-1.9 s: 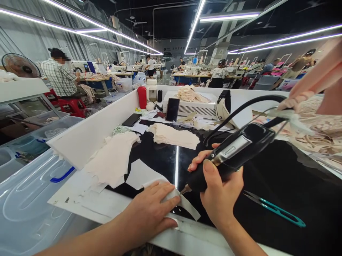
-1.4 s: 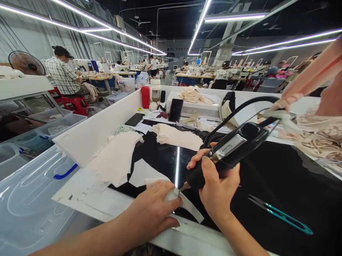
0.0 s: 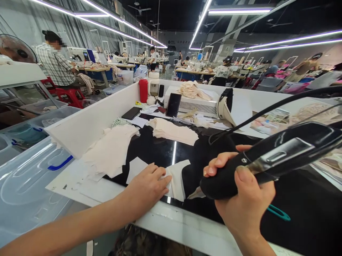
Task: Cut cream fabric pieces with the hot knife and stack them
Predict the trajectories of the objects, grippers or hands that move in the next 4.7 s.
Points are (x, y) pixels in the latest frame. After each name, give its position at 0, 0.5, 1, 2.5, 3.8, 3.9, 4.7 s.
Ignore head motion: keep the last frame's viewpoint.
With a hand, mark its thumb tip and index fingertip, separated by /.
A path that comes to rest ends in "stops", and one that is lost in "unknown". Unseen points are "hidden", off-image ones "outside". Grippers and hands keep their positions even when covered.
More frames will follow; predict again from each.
black hot knife: (273, 161) (260, 165) (260, 165) (254, 161) (241, 160) (242, 160) (245, 156)
cream fabric piece: (168, 178) (167, 177) (159, 180) (156, 177) (157, 189) (155, 188) (174, 188)
left hand: (166, 187)/(169, 181) (168, 190)/(168, 181) (184, 208)/(185, 209) (179, 200)/(182, 198) (188, 229)/(187, 203) (186, 222)/(185, 202) (177, 207)/(180, 199)
right hand: (232, 161)/(238, 150) (220, 167)/(228, 155) (220, 166)/(231, 155) (223, 159)/(233, 148) (214, 160)/(224, 149) (214, 160)/(224, 150) (214, 156)/(226, 146)

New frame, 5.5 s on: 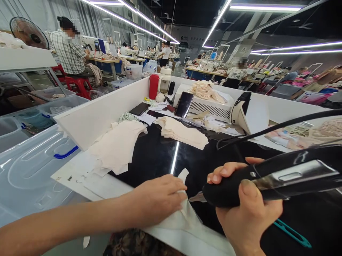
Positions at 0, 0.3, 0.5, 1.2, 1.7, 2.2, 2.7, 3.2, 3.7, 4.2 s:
black hot knife: (281, 178) (279, 176) (279, 175) (272, 174) (269, 174) (268, 173) (258, 166) (255, 159) (251, 154) (248, 150)
cream fabric piece: (179, 220) (162, 209) (160, 207) (156, 210) (156, 211) stops
left hand: (184, 210)/(187, 201) (177, 184)/(182, 188) (175, 184)/(181, 185) (171, 210)/(183, 196) (171, 211)/(183, 197) stops
right hand: (238, 173)/(249, 163) (237, 173)/(246, 162) (235, 172)/(245, 162) (232, 172)/(243, 162) (230, 171)/(243, 161) (231, 169)/(243, 160) (223, 162)/(237, 157) (224, 156)/(234, 151) (220, 151)/(229, 148) (218, 147)/(228, 145)

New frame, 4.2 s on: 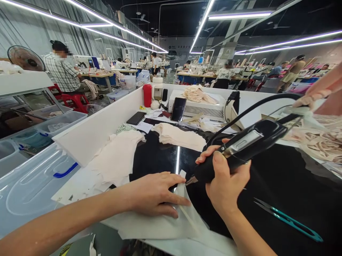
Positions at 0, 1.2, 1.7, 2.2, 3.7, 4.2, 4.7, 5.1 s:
black hot knife: (242, 149) outside stops
teal thread snips: (288, 220) (263, 205) (253, 211) (238, 222) (221, 227) (210, 224) (200, 220) (193, 218)
cream fabric piece: (161, 225) (172, 219) (178, 217) (195, 242) (165, 231) (159, 229) stops
left hand: (180, 220)/(190, 206) (188, 198)/(184, 201) (189, 206)/(184, 196) (213, 241)/(208, 220) (199, 222)/(185, 209) (195, 223)/(182, 211) (197, 227)/(184, 215) (193, 226)/(183, 215)
right hand: (213, 150)/(222, 146) (263, 213)/(258, 193) unknown

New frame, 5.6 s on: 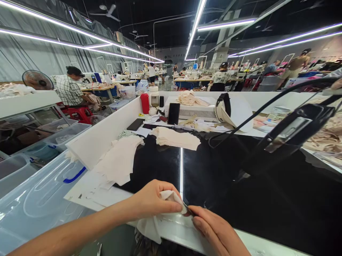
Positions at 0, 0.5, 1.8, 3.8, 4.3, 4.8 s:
teal thread snips: (190, 211) (190, 210) (186, 210) (245, 190) hidden hidden
cream fabric piece: (156, 219) (157, 221) (156, 222) (164, 219) (165, 207) (172, 172)
left hand: (185, 214)/(179, 208) (186, 213)/(182, 208) (186, 215)/(180, 212) (179, 197)/(175, 197) (183, 207)/(178, 194) (167, 150)/(162, 151)
right hand: (193, 215)/(181, 211) (194, 216)/(181, 209) (188, 215)/(178, 219) (242, 201)/(241, 184) unknown

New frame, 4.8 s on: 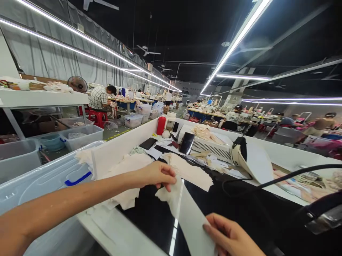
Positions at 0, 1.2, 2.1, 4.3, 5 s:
black hot knife: (318, 222) (318, 222) (318, 222) (318, 222) (279, 197)
cream fabric piece: (186, 212) (188, 169) stops
cream fabric piece: (128, 169) (128, 178) (131, 181) (176, 242) (170, 231)
left hand: (182, 183)/(175, 181) (145, 154)/(143, 154) (147, 155)/(144, 161) (197, 252)/(197, 255) (201, 251)/(198, 255)

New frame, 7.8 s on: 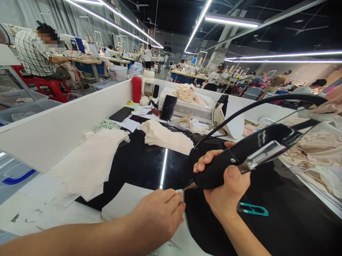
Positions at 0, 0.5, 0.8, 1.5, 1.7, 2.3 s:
black hot knife: (248, 154) (246, 155) (244, 155) (239, 155) (242, 152) (306, 185)
cream fabric piece: (142, 201) (142, 202) (142, 202) (143, 202) (142, 202) (140, 190)
left hand: (184, 211)/(184, 205) (184, 209)/(184, 205) (184, 209)/(183, 204) (182, 210)/(181, 204) (181, 209)/(182, 205) (187, 217)/(188, 213)
right hand: (226, 161)/(226, 146) (221, 159)/(225, 146) (221, 161)/(224, 146) (214, 160)/(218, 146) (217, 162)/(222, 144) (264, 189)/(275, 166)

